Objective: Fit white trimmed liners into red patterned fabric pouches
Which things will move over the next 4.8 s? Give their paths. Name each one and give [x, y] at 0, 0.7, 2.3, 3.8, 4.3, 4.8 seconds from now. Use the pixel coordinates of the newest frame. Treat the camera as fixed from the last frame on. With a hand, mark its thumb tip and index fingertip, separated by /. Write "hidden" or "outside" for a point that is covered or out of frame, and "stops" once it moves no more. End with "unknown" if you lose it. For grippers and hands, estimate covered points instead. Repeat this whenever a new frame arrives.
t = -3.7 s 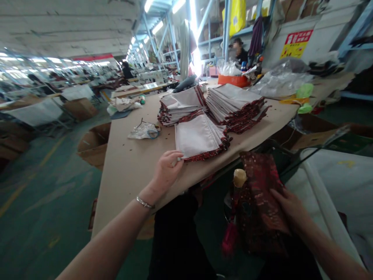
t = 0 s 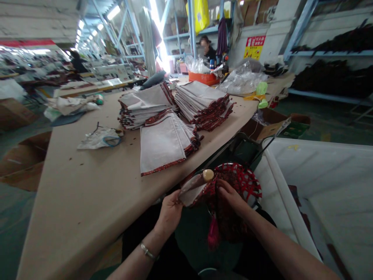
red patterned pouch with white lining: [203, 192] hidden [223, 217] stops
red patterned pouch with white lining: [161, 145] [161, 145] [155, 174] hidden [201, 189] [235, 130]
left hand: [191, 192]/[193, 190] [141, 180]/[143, 173] [151, 197]/[148, 197] unknown

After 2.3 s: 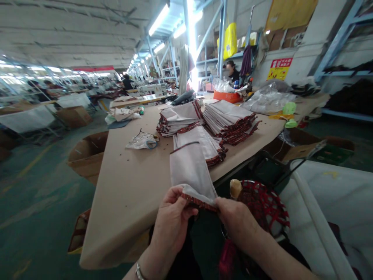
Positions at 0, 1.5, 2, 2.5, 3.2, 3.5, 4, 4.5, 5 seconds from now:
red patterned pouch with white lining: [192, 175] hidden [233, 194] [276, 145] [251, 212] [245, 218] stops
red patterned pouch with white lining: [201, 142] [201, 142] [201, 142] [201, 142] [201, 142] [201, 142] [201, 142] [201, 142] [191, 153]

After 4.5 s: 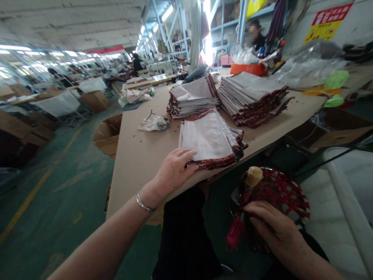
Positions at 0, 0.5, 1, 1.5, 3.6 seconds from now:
red patterned pouch with white lining: [207, 140] [204, 135] [204, 128] [205, 132] [252, 193]
left hand: [196, 165]/[198, 157] [197, 159]/[202, 161] [192, 142]/[198, 149] [190, 151]/[195, 154] [241, 186]/[242, 183]
right hand: [254, 219]/[244, 213] [207, 160]/[205, 158] [210, 143]/[206, 146] [202, 154]/[201, 149] [252, 191]/[246, 196]

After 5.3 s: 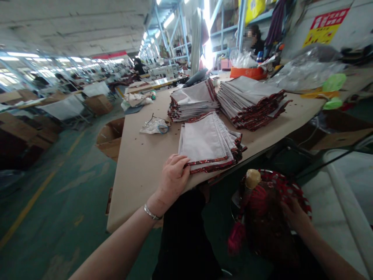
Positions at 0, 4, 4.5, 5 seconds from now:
red patterned pouch with white lining: [268, 214] [275, 239] stops
red patterned pouch with white lining: [203, 141] [290, 141] [292, 179] [294, 209]
left hand: [188, 165]/[191, 161] [214, 160]/[221, 155] [191, 174]/[194, 168] [190, 165]/[193, 164]
right hand: [282, 198]/[284, 194] [302, 134]/[289, 131] unknown

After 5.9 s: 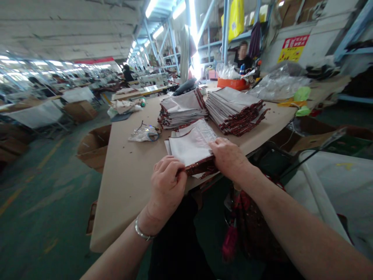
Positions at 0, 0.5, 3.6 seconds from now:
red patterned pouch with white lining: [192, 148] [201, 156] hidden
left hand: [182, 170]/[186, 171] [186, 162]/[184, 161] [201, 174]/[203, 171]
right hand: [216, 154]/[209, 152] [232, 175]/[222, 169] unknown

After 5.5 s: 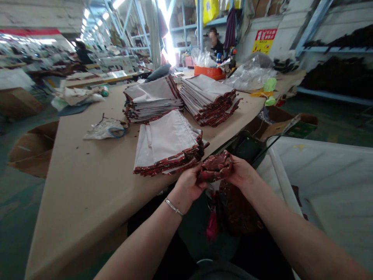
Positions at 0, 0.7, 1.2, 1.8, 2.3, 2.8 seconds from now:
red patterned pouch with white lining: [214, 167] [215, 184] [218, 180] [202, 193] [247, 136] hidden
left hand: [206, 166]/[205, 167] [200, 183]/[205, 180] [224, 190]/[215, 171] [197, 198]/[193, 191] [189, 191]/[186, 185] [159, 165]/[163, 164]
right hand: [221, 155]/[215, 159] [213, 183]/[210, 187] [217, 184]/[214, 188] [220, 189]/[220, 185] [233, 149]/[227, 145] unknown

